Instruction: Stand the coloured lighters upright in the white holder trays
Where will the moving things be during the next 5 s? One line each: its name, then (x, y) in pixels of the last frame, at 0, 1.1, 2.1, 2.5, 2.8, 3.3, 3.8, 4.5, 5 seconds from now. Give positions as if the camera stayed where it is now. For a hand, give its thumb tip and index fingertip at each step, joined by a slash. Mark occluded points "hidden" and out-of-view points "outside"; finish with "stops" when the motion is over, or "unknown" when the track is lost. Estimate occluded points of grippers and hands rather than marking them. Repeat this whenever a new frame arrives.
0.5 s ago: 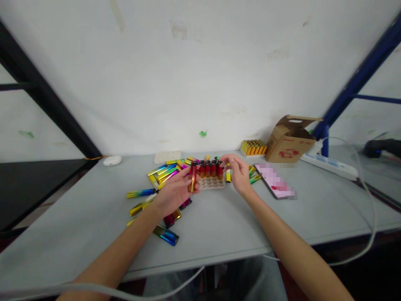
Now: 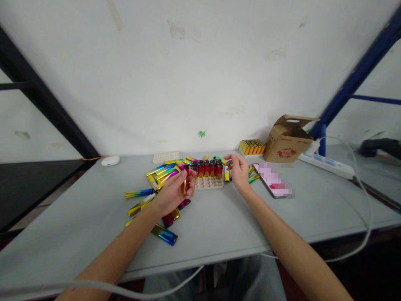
red and gold lighter: (185, 180) (175, 178) (177, 179) (178, 179) (179, 180) (181, 182) (189, 180) (195, 183) (217, 169)
left hand: (189, 172)/(195, 175) (176, 165)/(176, 185) (177, 165)/(178, 187) (179, 169)/(179, 186) (180, 169)/(180, 188) (181, 169)/(185, 181) (203, 185)/(199, 188) (208, 191)/(207, 188) (198, 188)/(200, 184)
right hand: (232, 155)/(225, 160) (244, 149)/(224, 154) (241, 150)/(223, 155) (241, 150)/(224, 155) (241, 150)/(224, 155) (238, 152)/(221, 157) (213, 173)/(207, 173) (202, 176)/(201, 171) (212, 169)/(210, 165)

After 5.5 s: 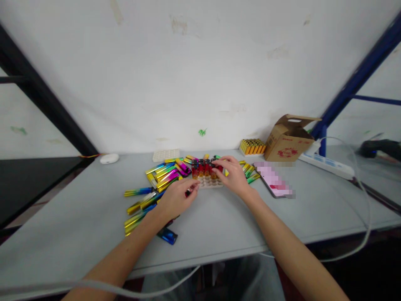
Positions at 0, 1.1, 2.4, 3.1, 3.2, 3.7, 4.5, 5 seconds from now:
red and gold lighter: hidden hidden (205, 168) (211, 168) (212, 168) (220, 155) (228, 154) (220, 164)
white holder tray with red lighters: (208, 180) (208, 180) (211, 193) (211, 193) (211, 192) (211, 190) (207, 181) (206, 181)
left hand: (198, 189)/(202, 186) (200, 193)/(204, 190) (197, 204)/(202, 212) (202, 201)/(204, 204) (203, 200)/(204, 204) (200, 195)/(202, 197) (197, 186)/(199, 188) (196, 187)/(199, 188)
right hand: (214, 169)/(210, 163) (215, 168)/(214, 165) (223, 161)/(219, 159) (221, 170)/(216, 167) (223, 170)/(217, 167) (221, 159)/(217, 156) (225, 153)/(226, 159) (215, 161)/(209, 159)

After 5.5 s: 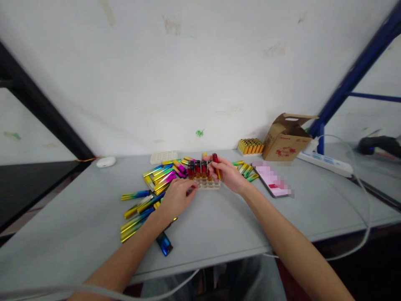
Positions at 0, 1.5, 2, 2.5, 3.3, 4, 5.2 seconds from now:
red and gold lighter: (217, 166) (222, 167) (217, 168) (216, 169) (213, 169) (218, 165) (209, 175)
left hand: (194, 189)/(197, 190) (196, 190)/(197, 192) (197, 190)/(198, 193) (197, 190)/(198, 193) (197, 190)/(198, 194) (193, 191)/(200, 191) (189, 187)/(188, 188)
right hand: (211, 164)/(206, 161) (221, 154)/(224, 171) (214, 159)/(217, 172) (214, 160)/(216, 173) (213, 167)/(208, 166) (214, 163)/(205, 159) (202, 176)/(200, 171)

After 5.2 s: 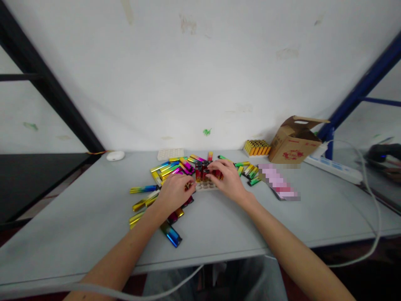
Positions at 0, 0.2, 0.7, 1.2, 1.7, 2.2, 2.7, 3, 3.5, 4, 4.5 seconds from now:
red and gold lighter: (211, 156) (211, 156) (211, 156) (211, 156) (211, 156) (211, 156) (211, 156) (211, 156) (212, 160) (215, 162) (219, 164)
left hand: (194, 184)/(193, 186) (194, 184)/(195, 185) (196, 186)/(194, 181) (198, 190)/(201, 192) (199, 192)/(201, 196) (197, 191)/(194, 191) (201, 196)/(196, 168) (201, 194)/(198, 169) stops
right hand: (209, 175)/(207, 169) (211, 173)/(206, 171) (219, 165)/(218, 155) (226, 158)/(217, 160) (228, 155)/(216, 163) (224, 160)/(218, 158) (216, 175)/(208, 165) (215, 175)/(208, 161) (223, 167)/(214, 165) (219, 171)/(213, 169) (224, 169)/(219, 165)

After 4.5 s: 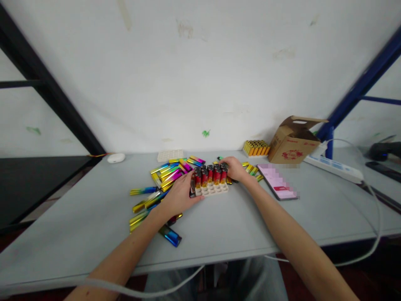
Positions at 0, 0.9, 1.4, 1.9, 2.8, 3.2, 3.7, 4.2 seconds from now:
red and gold lighter: (218, 165) (229, 152) (232, 151) (242, 150) (231, 159) (232, 160) (228, 161) (221, 166)
left hand: (202, 196)/(198, 172) (201, 193)/(197, 171) (200, 188)/(196, 167) (198, 186)/(196, 170) stops
right hand: (223, 169)/(218, 166) (228, 152)/(231, 147) (228, 151)/(229, 147) (240, 152)/(241, 151) (232, 147)/(231, 166) (232, 147)/(235, 167) (225, 151)/(229, 167) (218, 158)/(221, 171)

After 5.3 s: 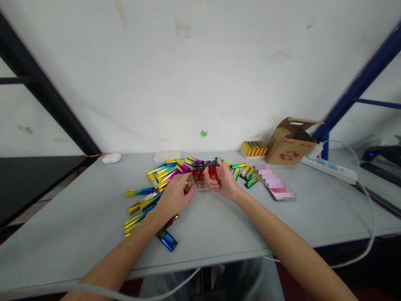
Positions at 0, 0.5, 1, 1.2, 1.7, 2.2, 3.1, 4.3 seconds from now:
left hand: (193, 185)/(194, 174) (193, 185)/(195, 175) (194, 185)/(194, 175) (194, 185)/(194, 175) (194, 183)/(194, 165) (194, 184)/(192, 166) (194, 184)/(195, 179) (194, 187)/(196, 191)
right hand: (214, 159)/(210, 177) (209, 170)/(202, 170) (209, 174)/(202, 170) (207, 177)/(209, 159) (212, 172)/(211, 163) (212, 172)/(210, 167) (211, 171)/(211, 168) (219, 184)/(222, 159)

